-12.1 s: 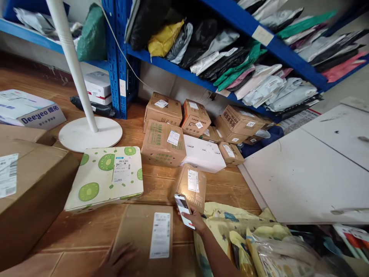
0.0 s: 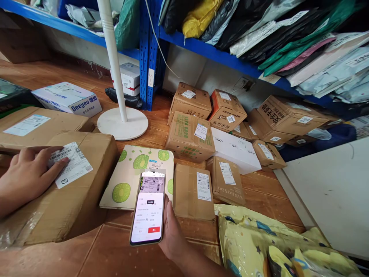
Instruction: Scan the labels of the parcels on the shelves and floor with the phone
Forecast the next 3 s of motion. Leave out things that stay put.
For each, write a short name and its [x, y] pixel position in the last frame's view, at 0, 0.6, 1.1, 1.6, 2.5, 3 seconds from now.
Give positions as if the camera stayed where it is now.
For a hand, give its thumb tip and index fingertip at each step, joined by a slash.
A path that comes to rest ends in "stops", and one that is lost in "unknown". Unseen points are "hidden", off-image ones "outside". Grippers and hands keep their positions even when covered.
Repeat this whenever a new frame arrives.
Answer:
smartphone: [148, 208] [149, 213] [99, 241] outside outside outside
left hand: [62, 159]/[56, 147] [66, 158]/[59, 149] [0, 149]/[19, 150] outside outside outside/[2, 170]
right hand: [169, 201]/[150, 192] [150, 239]/[154, 197] [102, 259]/[105, 215] outside outside unknown

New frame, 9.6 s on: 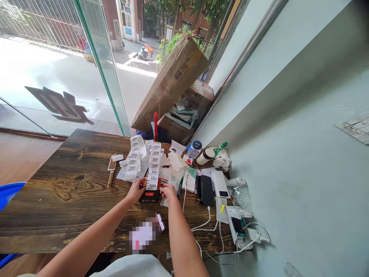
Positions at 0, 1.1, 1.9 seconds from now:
left hand: [142, 188]/[144, 180] [139, 192]/[148, 187] [139, 195]/[148, 189]

